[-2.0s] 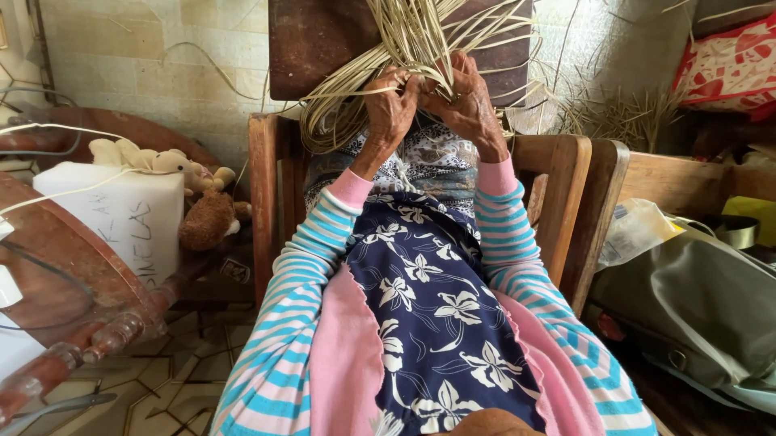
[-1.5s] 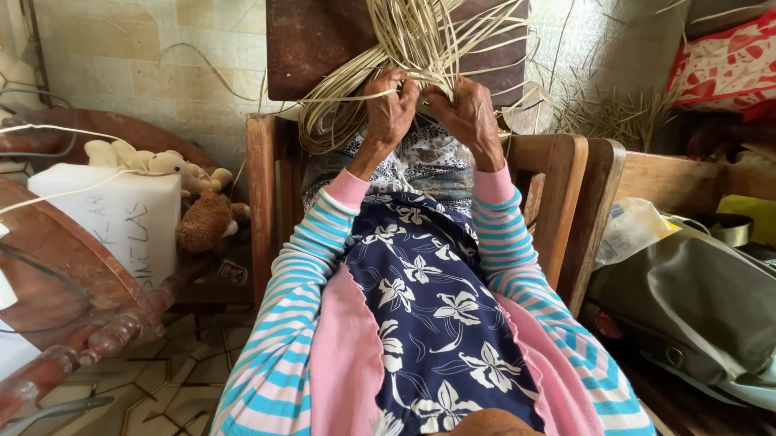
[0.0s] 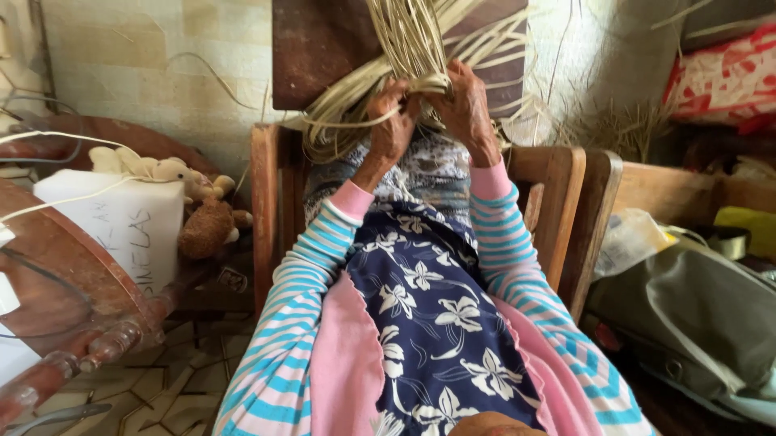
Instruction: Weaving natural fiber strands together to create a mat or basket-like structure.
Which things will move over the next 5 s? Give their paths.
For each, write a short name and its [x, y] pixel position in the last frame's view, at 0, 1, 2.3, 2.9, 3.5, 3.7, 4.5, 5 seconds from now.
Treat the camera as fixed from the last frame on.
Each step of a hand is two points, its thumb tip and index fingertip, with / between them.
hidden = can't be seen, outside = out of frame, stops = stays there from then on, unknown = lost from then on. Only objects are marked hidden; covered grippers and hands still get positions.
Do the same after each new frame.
woven straw piece with long loose strands: [424, 75] [422, 83] [424, 94] [419, 98] [419, 92] [418, 85] [420, 80] [426, 102]
left hand: [422, 92]/[415, 84] [417, 94]/[412, 98] [415, 94]/[411, 95] [413, 102]/[406, 93] [428, 101]/[425, 112] [427, 103]/[423, 106] [423, 99]/[416, 99] [427, 109]/[419, 111]
right hand: [425, 87]/[425, 82] [418, 108]/[433, 110] [426, 116]/[452, 132] [418, 117]/[424, 119] [426, 108]/[436, 103] [428, 109]/[431, 94] [432, 113]/[429, 94] [425, 123]/[441, 111]

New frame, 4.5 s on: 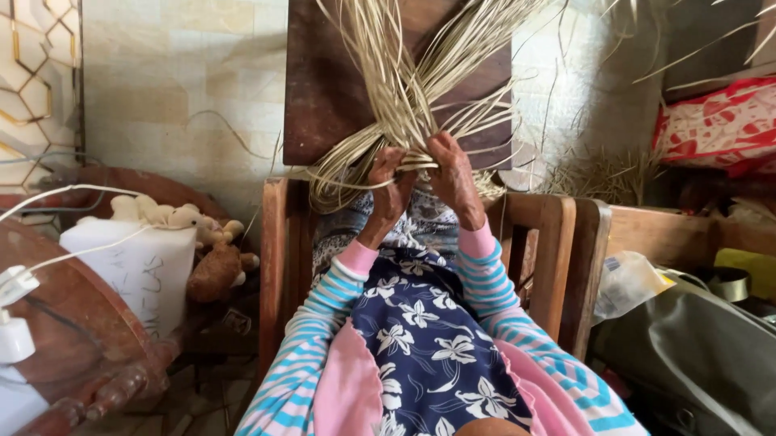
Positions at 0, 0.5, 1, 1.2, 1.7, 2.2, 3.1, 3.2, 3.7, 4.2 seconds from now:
woven straw piece with long loose strands: [415, 143] [421, 161] [425, 161] [425, 159] [427, 165] [424, 170] [422, 163] [423, 157] [425, 162] [427, 167]
left hand: [418, 159]/[411, 159] [422, 166]/[415, 167] [408, 161]/[404, 154] [417, 159]/[410, 153] [403, 169]/[409, 158] [413, 180]/[414, 171] [428, 172]/[420, 169] [418, 166]/[419, 171] [427, 169]/[415, 163] [423, 170]/[421, 163]
right hand: [427, 170]/[423, 154] [420, 180]/[434, 170] [418, 176]/[424, 163] [424, 184]/[429, 176] [442, 182]/[450, 189] [429, 184]/[427, 179] [410, 175]/[422, 169] [424, 156]/[433, 158] [426, 165]/[428, 163] [422, 188]/[428, 173]

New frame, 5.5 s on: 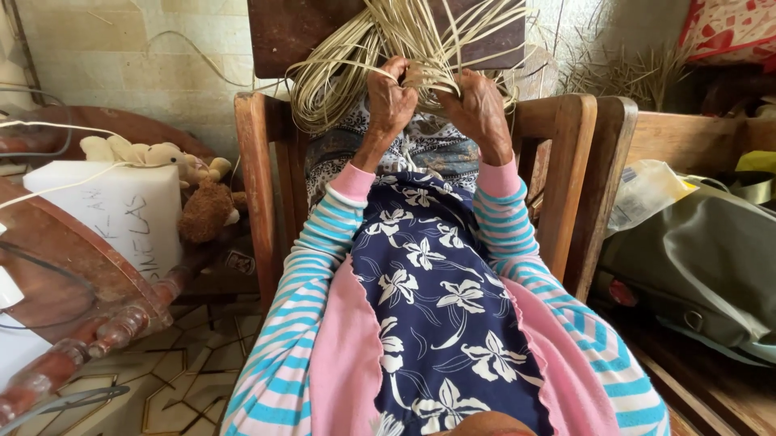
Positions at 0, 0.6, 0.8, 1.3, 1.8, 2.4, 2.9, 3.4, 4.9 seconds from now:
woven straw piece with long loose strands: [428, 70] [432, 69] [431, 58] [427, 59] [423, 60] [428, 54] [431, 67] [430, 46] [395, 39]
left hand: [411, 69]/[412, 67] [431, 73]/[416, 67] [421, 78]/[418, 65] [421, 63]/[417, 64] [413, 65]/[416, 70] [431, 52]/[424, 52] unknown
right hand: [444, 85]/[450, 90] [436, 79]/[443, 85] [443, 56]/[437, 68] [454, 92]/[458, 68] [602, 49]/[593, 56] [429, 119]/[449, 74] [449, 113]/[449, 85] [458, 95]/[451, 57] [383, 113]/[436, 51]

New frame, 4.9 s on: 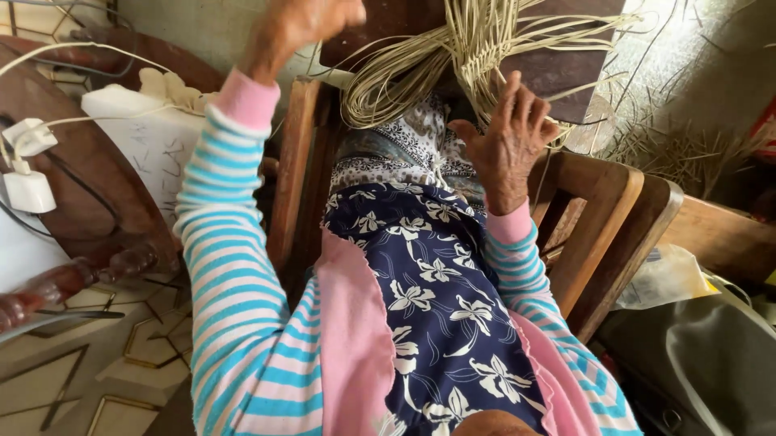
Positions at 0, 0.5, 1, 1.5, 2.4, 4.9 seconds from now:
left hand: [362, 30]/[360, 37] [375, 99]/[378, 97] [363, 116]/[359, 124] [361, 127]/[353, 126] [335, 146]/[328, 151] [331, 55]/[332, 58]
right hand: [446, 121]/[517, 76] [467, 140]/[479, 118] [434, 154]/[436, 147] [428, 158]/[430, 151] [366, 224]/[369, 230] [632, 162]/[631, 159]

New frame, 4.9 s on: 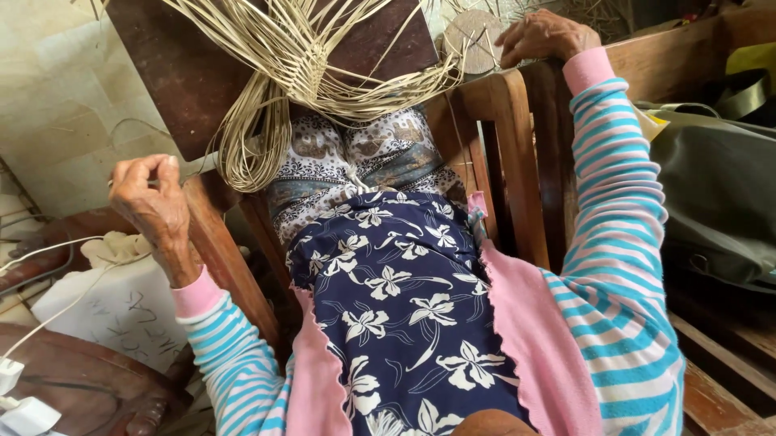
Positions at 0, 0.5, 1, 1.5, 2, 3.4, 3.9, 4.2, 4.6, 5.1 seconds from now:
single long fiber strand: hidden hidden hidden hidden hidden [230, 173] [253, 185] [266, 193] [245, 224] [299, 257]
left hand: [165, 160]/[168, 162] [171, 165]/[174, 170] [181, 172]/[182, 172] [205, 153]/[192, 146] [235, 178]/[236, 184] [221, 200]/[223, 193] [248, 199]/[249, 194] [264, 196]/[255, 190] [228, 196]/[229, 200] [98, 232]/[110, 227]

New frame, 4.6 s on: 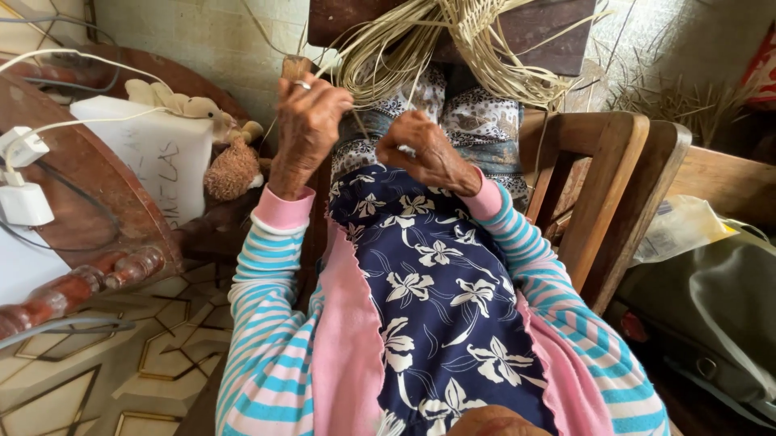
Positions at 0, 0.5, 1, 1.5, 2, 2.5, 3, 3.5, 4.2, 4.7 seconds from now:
single long fiber strand: [361, 126] [430, 175] [442, 112] [447, 106] [469, 87] [504, 44] [454, 46] [468, 82] [502, 98] [568, 68]
left hand: [349, 94]/[347, 98] [226, 57]/[234, 61] [419, 122]/[424, 128] [423, 115]/[427, 120] [406, 106]/[410, 117] [315, 57]/[322, 64] [178, 51]/[184, 48] [457, 111]/[438, 73] [432, 143]/[427, 147] [491, 119]/[489, 88]
right hand: [380, 154]/[384, 160] [518, 240]/[512, 250] [437, 149]/[431, 136] [438, 112]/[429, 118] [505, 73]/[506, 82] [597, 50]/[600, 61] [622, 54]/[628, 62] [485, 86]/[478, 97] [550, 67]/[549, 74] [567, 67]/[560, 84]

